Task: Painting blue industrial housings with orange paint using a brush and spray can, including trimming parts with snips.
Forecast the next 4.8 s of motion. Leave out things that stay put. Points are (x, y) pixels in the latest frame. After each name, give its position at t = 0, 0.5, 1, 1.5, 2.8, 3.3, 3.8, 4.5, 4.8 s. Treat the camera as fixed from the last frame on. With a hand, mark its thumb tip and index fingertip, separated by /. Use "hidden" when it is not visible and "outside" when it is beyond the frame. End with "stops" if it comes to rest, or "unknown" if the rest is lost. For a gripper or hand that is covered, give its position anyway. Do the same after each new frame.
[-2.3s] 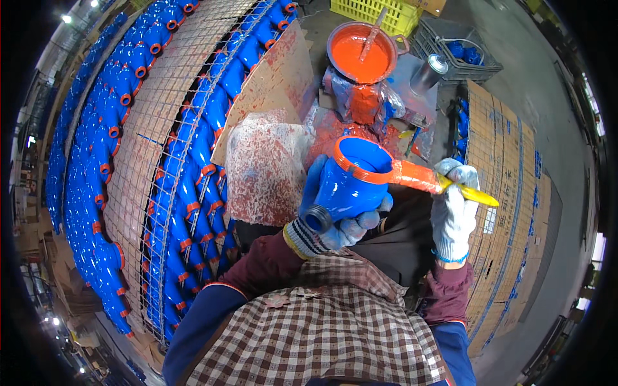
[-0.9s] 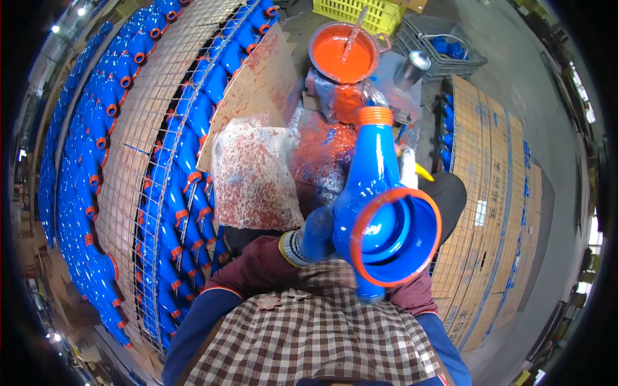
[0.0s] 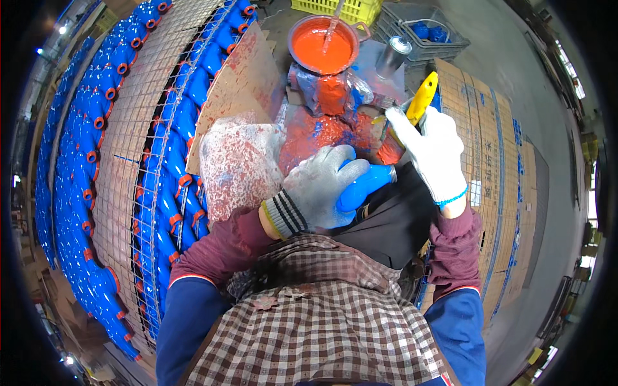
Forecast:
blue housing with orange rims: (355, 187) (353, 174) (342, 209) (307, 128) (331, 158) (312, 139) (299, 142) (119, 251) (99, 257)
yellow-handled paintbrush: (409, 118) (432, 170) (386, 134) (438, 142) (404, 162) (379, 180) (396, 178) (399, 179) (370, 170)
left hand: (357, 202)/(364, 170) (359, 204)/(357, 144) (275, 197)/(380, 188) (308, 150)/(306, 111) (342, 185)/(328, 151) (338, 168)/(301, 120) (266, 122)/(296, 115) (137, 244)/(112, 221) (114, 252)/(91, 246)
right hand: (398, 127)/(387, 112) (413, 173)/(423, 163) (399, 130)/(386, 118) (457, 138)/(442, 137) (396, 183)/(406, 162) (377, 200)/(376, 192) (392, 192)/(399, 185) (406, 185)/(408, 183) (377, 170)/(378, 168)

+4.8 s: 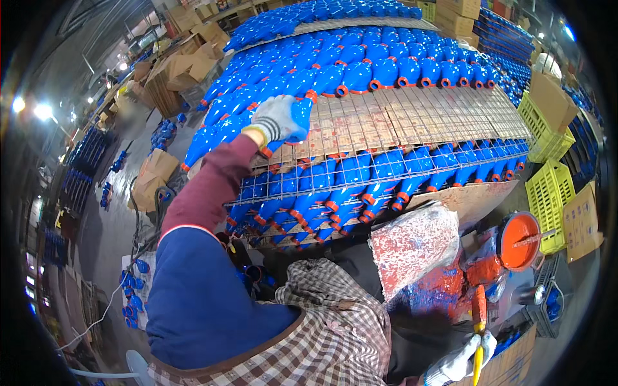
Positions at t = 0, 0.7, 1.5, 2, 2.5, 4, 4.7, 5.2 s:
yellow-handled paintbrush: (479, 331) (399, 230) (245, 171) (238, 174) (251, 175) (468, 343) (461, 357) (463, 359)
cardboard sheet with wire mesh: (507, 365) hidden hidden hidden hidden outside outside outside
left hand: (303, 133)/(293, 102) (406, 329)/(415, 322) (426, 334)/(433, 324) (430, 330)/(437, 320) (428, 320)/(434, 309) (475, 336)/(466, 351) (467, 351)/(457, 366) (471, 351)/(460, 366)
right hand: (482, 334)/(480, 335) (405, 252)/(415, 230) (249, 177)/(238, 167) (243, 183)/(231, 173) (258, 198)/(244, 186) outside outside outside

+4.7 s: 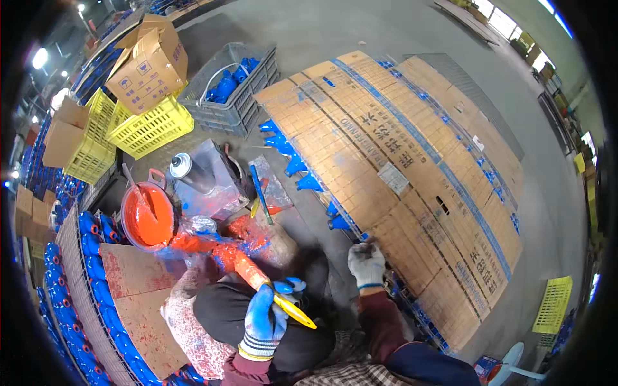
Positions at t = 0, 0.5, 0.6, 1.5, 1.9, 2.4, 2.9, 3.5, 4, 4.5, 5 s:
yellow-handled paintbrush: (270, 292) (269, 297) (268, 298) (227, 241) (256, 265) (242, 305) (240, 308) (256, 318) (253, 320) (251, 325) (257, 323)
cardboard sheet with wire mesh: (401, 188) (419, 169) (418, 165) stops
paint-stained snips: hidden hidden hidden hidden hidden hidden outside (351, 375) (290, 371) (268, 371) (269, 370)
left hand: (261, 288)/(285, 287) (256, 290)/(282, 293) (255, 292)/(280, 297) (231, 232)/(239, 238) (259, 277)/(271, 279) (245, 317)/(261, 317) (228, 311)/(257, 310) (261, 318)/(244, 309) (263, 316)/(239, 308) (260, 319)/(240, 313) (265, 319)/(248, 310)
right hand: (377, 241)/(376, 237) (403, 212)/(400, 211) (404, 207)/(402, 206) outside outside outside outside (335, 382)/(347, 367) outside/(306, 373) outside/(282, 374) outside/(283, 377)

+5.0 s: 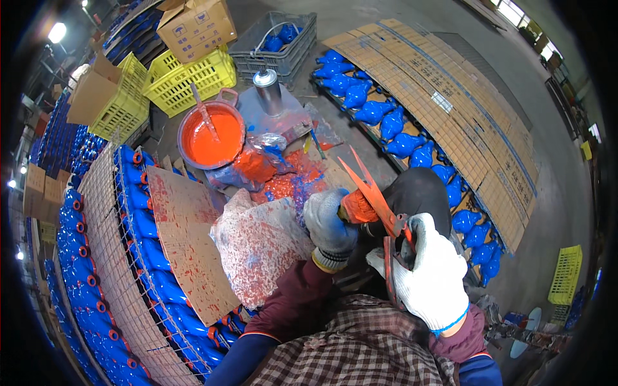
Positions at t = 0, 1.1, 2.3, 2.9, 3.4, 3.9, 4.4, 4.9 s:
yellow-handled paintbrush: (350, 208) (351, 197) (354, 202) (187, 237) (163, 268) (162, 268) (221, 195) (243, 193)
paint-stained snips: (393, 224) (428, 213) (404, 199) (269, 229) (273, 230) (292, 246) (480, 329) (463, 358)
left hand: (357, 205)/(343, 191) (359, 207)/(369, 198) (347, 209)/(372, 217) (182, 243)/(191, 247) (169, 284)/(174, 290) (168, 280)/(173, 292) (215, 206)/(235, 185) (243, 182)/(264, 162)
right hand: (377, 259)/(408, 228) (401, 246)/(434, 211) (392, 223)/(406, 210) (271, 258)/(291, 231) (297, 213)/(274, 241) (320, 224)/(291, 264) (477, 337)/(473, 344) (459, 362)/(464, 366)

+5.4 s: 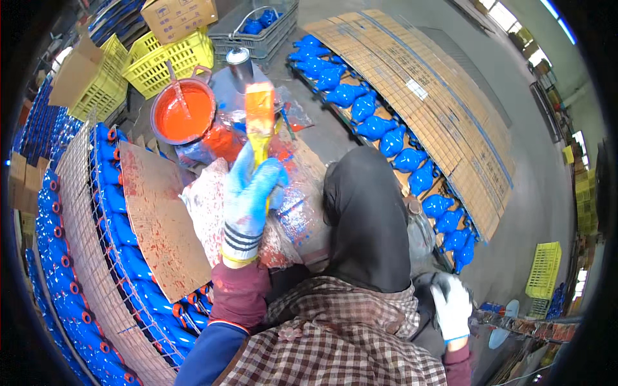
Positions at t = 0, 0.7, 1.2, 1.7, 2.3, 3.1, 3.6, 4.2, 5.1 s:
yellow-handled paintbrush: (260, 140) (343, 126) (373, 147) (423, 103) (334, 197) (259, 43) (248, 46) (193, 150) (257, 53)
blue housing with metal rims: (392, 142) (392, 142) (392, 142) (383, 130) (195, 196) (175, 192) (175, 188) (182, 179) (183, 181)
silver spray can: (241, 69) (241, 69) (241, 69) (241, 69) (241, 69) (241, 69) (239, 80) (232, 179) (248, 82)
left hand: (273, 164)/(267, 137) (248, 208)/(219, 143) (255, 298)/(231, 261) (378, 204)/(374, 180) (144, 238)/(168, 149) (151, 205)/(162, 177) (146, 205)/(156, 173) (148, 194)/(162, 162) (162, 188)/(170, 168)
right hand: (435, 293)/(444, 283) (326, 136)/(326, 120) (377, 164)/(374, 161) (405, 120)/(416, 113) (306, 251)/(310, 228) (241, 57)/(250, 42) (231, 73)/(241, 43) (212, 192)/(184, 161) (239, 74)/(247, 52)

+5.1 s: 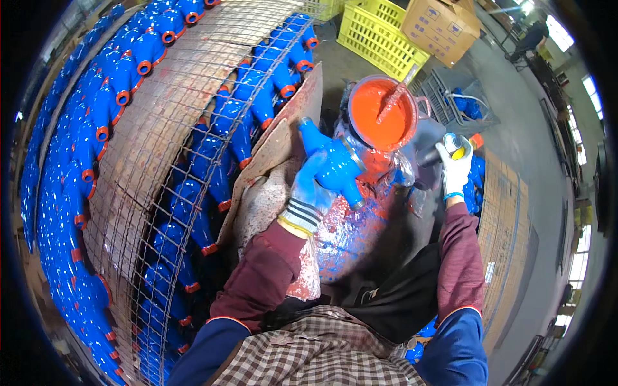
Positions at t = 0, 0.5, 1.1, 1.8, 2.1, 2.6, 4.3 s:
yellow-handled paintbrush: (465, 149) (413, 154) (420, 168) (473, 262) (457, 312) (455, 317) (434, 250)
blue housing with metal rims: (333, 164) (332, 166) (328, 179) (395, 284) (382, 258) (381, 268) (391, 295)
left hand: (319, 151)/(334, 139) (316, 155)/(330, 142) (291, 164)/(336, 157) (390, 297)/(406, 277) (394, 293)/(382, 230) (355, 254)/(395, 250) (344, 275)/(393, 275)
right hand: (441, 144)/(459, 137) (417, 153)/(415, 149) (433, 167)/(425, 163) (458, 252)/(462, 248) (440, 306)/(452, 309) (437, 324)/(453, 313) (421, 247)/(415, 232)

